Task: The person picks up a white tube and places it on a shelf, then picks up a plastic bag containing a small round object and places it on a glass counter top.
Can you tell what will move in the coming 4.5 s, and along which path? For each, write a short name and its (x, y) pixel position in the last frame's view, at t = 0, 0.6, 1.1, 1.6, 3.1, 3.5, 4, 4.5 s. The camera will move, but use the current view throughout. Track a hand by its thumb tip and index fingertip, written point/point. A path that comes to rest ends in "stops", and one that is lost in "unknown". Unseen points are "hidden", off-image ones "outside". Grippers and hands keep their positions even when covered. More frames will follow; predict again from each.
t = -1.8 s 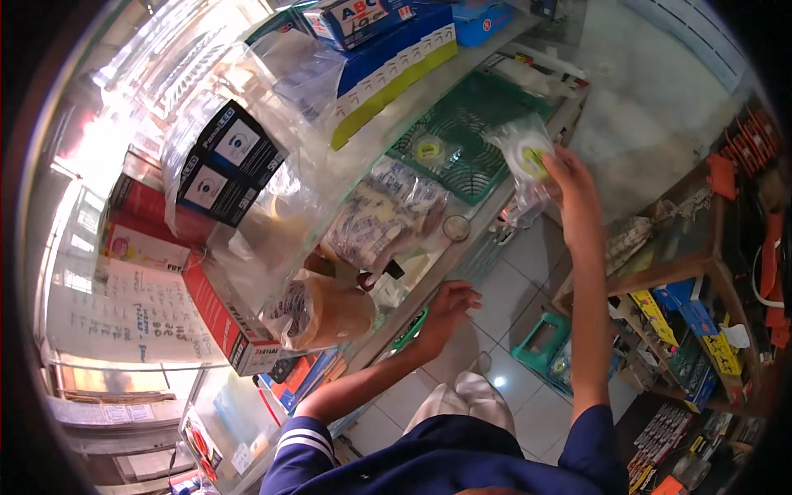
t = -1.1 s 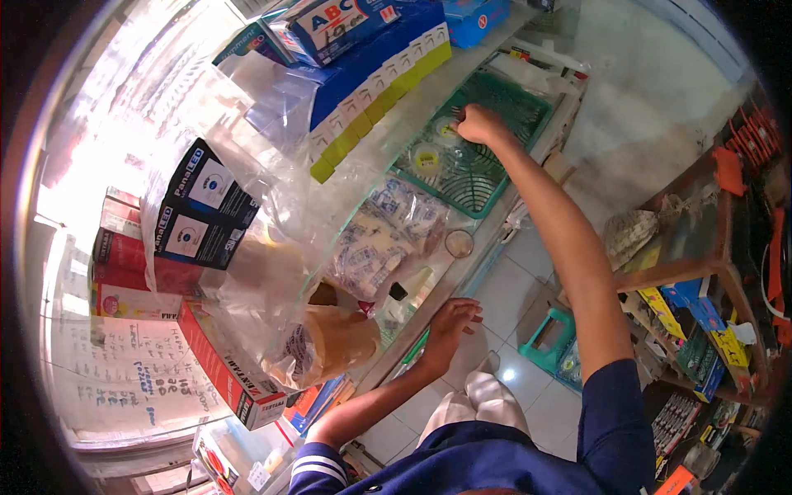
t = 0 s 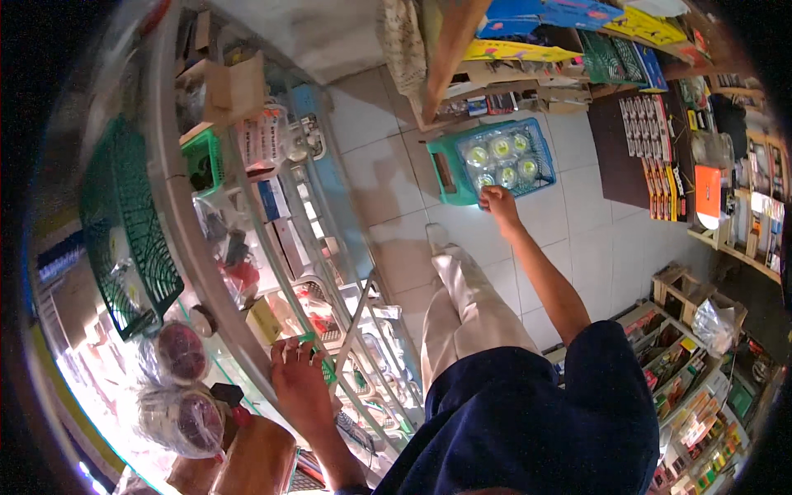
clear bagged tape roll with yellow label: (478, 156) (494, 155) (488, 149) (472, 169) (397, 339) (404, 327) (408, 336) (421, 352)
left hand: (276, 360)/(283, 341) (290, 353)/(298, 341) (293, 357)/(301, 346) (302, 352)/(313, 340) (380, 372)/(378, 356) (381, 362)/(382, 333) (390, 378)/(390, 349) (398, 367)/(404, 350)
right hand: (481, 190)/(480, 190) (481, 156)/(484, 161) (477, 161)/(486, 151) (476, 184)/(481, 186) (422, 366)/(423, 357) (421, 358)/(418, 350) (424, 358)/(413, 347) (430, 349)/(430, 343)

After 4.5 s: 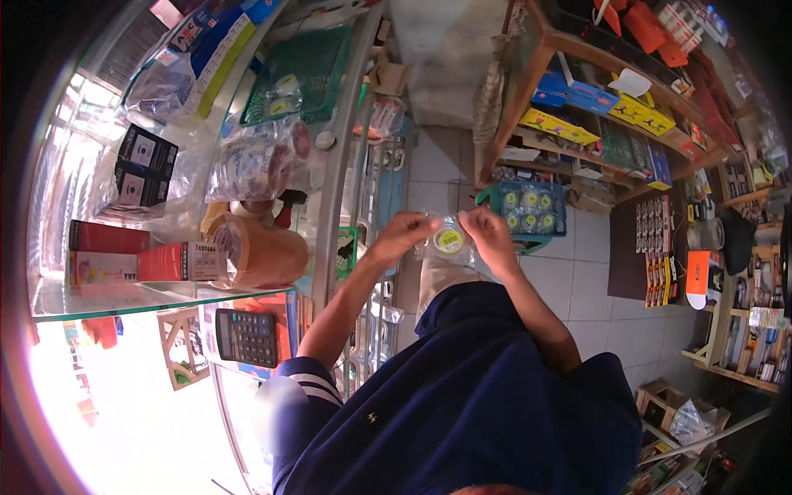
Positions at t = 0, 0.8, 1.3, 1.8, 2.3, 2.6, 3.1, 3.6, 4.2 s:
clear bagged tape roll with yellow label: (449, 240) (444, 230) (433, 211) (445, 227) (447, 249) (448, 249) (446, 242) (457, 229) (445, 224)
left hand: (437, 224)/(440, 230) (426, 205)/(437, 211) (412, 198)/(422, 193) (440, 220)/(442, 208) (450, 248)/(449, 232) (453, 248)/(450, 232) (446, 239)/(448, 225) (447, 230)/(447, 221) (429, 211)/(429, 218)

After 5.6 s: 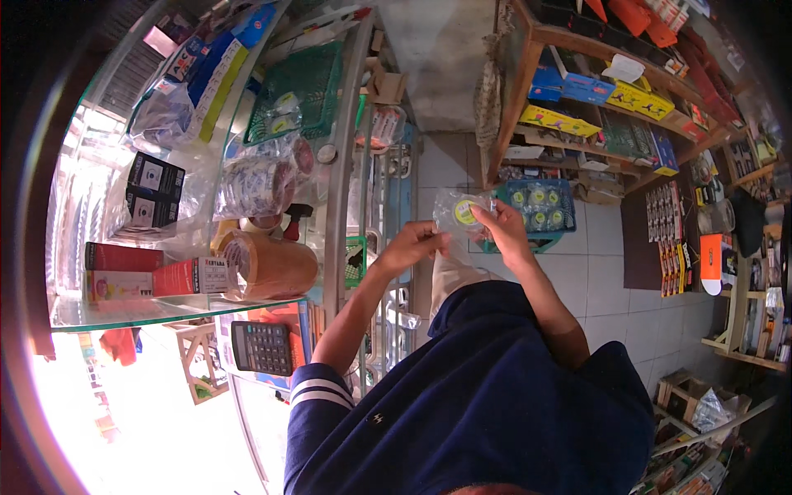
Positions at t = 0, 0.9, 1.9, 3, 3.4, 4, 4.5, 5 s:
clear bagged tape roll with yellow label: (467, 213) (468, 215) (459, 225) (418, 189) (370, 88) (288, 86) stops
left hand: (445, 237)/(445, 246) (438, 222)/(436, 236) (432, 217)/(430, 229) (409, 197)/(411, 189) (380, 189)/(388, 189) (386, 198)/(391, 204) (389, 196)/(396, 201) (389, 195)/(399, 201)
right hand: (477, 208)/(474, 207) (477, 210)/(473, 208) (467, 220)/(465, 213) (436, 193)/(435, 175) (390, 90)/(390, 84) (291, 82)/(300, 83) (293, 85)/(311, 72) (293, 90)/(297, 75)

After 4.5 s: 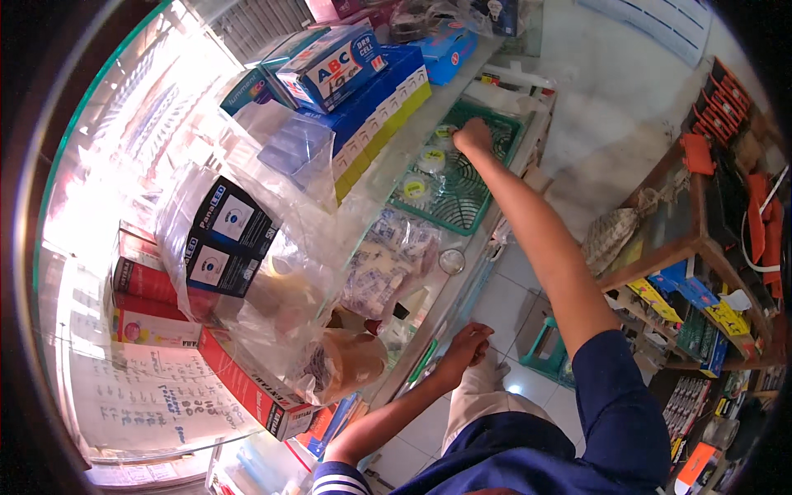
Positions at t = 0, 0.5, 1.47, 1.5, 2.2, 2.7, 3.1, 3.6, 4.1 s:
left hand: (485, 328)/(488, 334) (486, 327)/(491, 335) (480, 330)/(484, 335) (480, 329)/(485, 336) (484, 328)/(486, 337) (486, 330)/(491, 338) (483, 331)/(486, 338) (460, 330)/(466, 337) (448, 339)/(455, 347)
right hand: (445, 132)/(469, 128) (444, 141)/(455, 124) (510, 222)/(503, 216) (523, 235)/(516, 229) (445, 186)/(433, 179) (447, 182)/(431, 174) (514, 219)/(500, 201) (572, 359)/(566, 355) (578, 381)/(576, 380)

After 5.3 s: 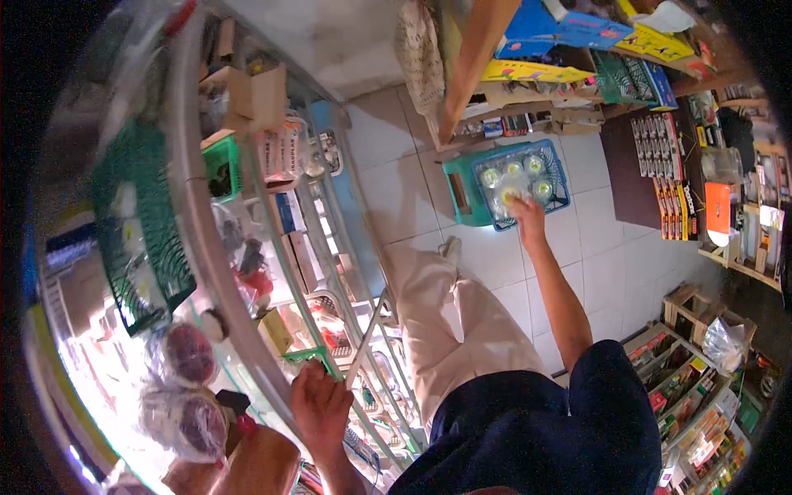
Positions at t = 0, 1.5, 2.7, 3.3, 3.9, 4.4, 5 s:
clear bagged tape roll with yellow label: (510, 197) (444, 358) (408, 352) (418, 371) (424, 365) (428, 358) (421, 355)
left hand: (301, 371)/(315, 372) (405, 385)/(403, 390) (406, 380)/(395, 343) (384, 366)/(409, 348) (382, 364)/(409, 346) (437, 387)/(441, 379) (401, 365)/(409, 349)
right hand: (511, 199)/(512, 197) (448, 384)/(445, 340) (447, 360)/(462, 363) (444, 367)/(455, 370) (455, 353)/(462, 358) (440, 348)/(421, 329) (442, 359)/(425, 342)

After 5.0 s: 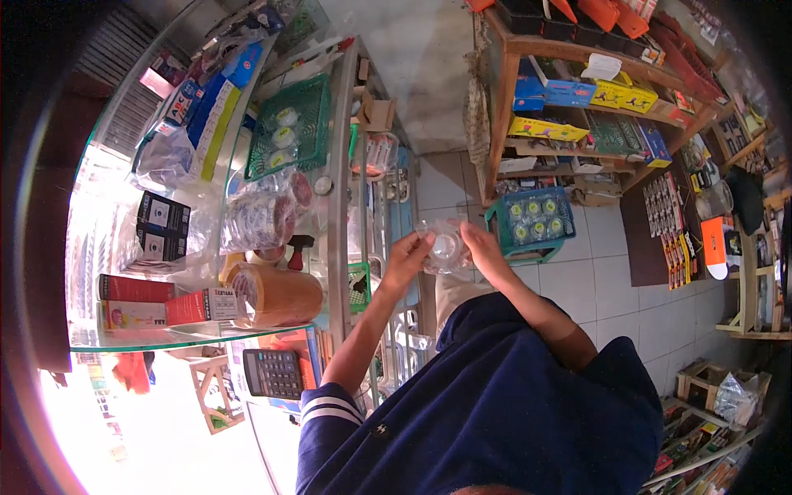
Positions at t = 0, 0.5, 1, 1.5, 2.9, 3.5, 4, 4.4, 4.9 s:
clear bagged tape roll with yellow label: (444, 246) (445, 249) (442, 243) (442, 258) (443, 225) (445, 229) (446, 237) (450, 241) (433, 228)
left hand: (431, 238)/(438, 240) (433, 240)/(437, 237) (416, 236)/(426, 233) (424, 236)/(426, 245) (427, 235)/(432, 228) (427, 238)/(432, 224) (430, 242)/(436, 228) (417, 232)/(443, 245) (417, 239)/(424, 238)
right hand: (458, 230)/(449, 232) (464, 225)/(463, 233) (464, 236)/(470, 245) (458, 236)/(465, 247) (465, 225)/(467, 232) (471, 225)/(477, 235) (454, 242)/(455, 228) (461, 250)/(457, 234) (458, 243)/(457, 210)

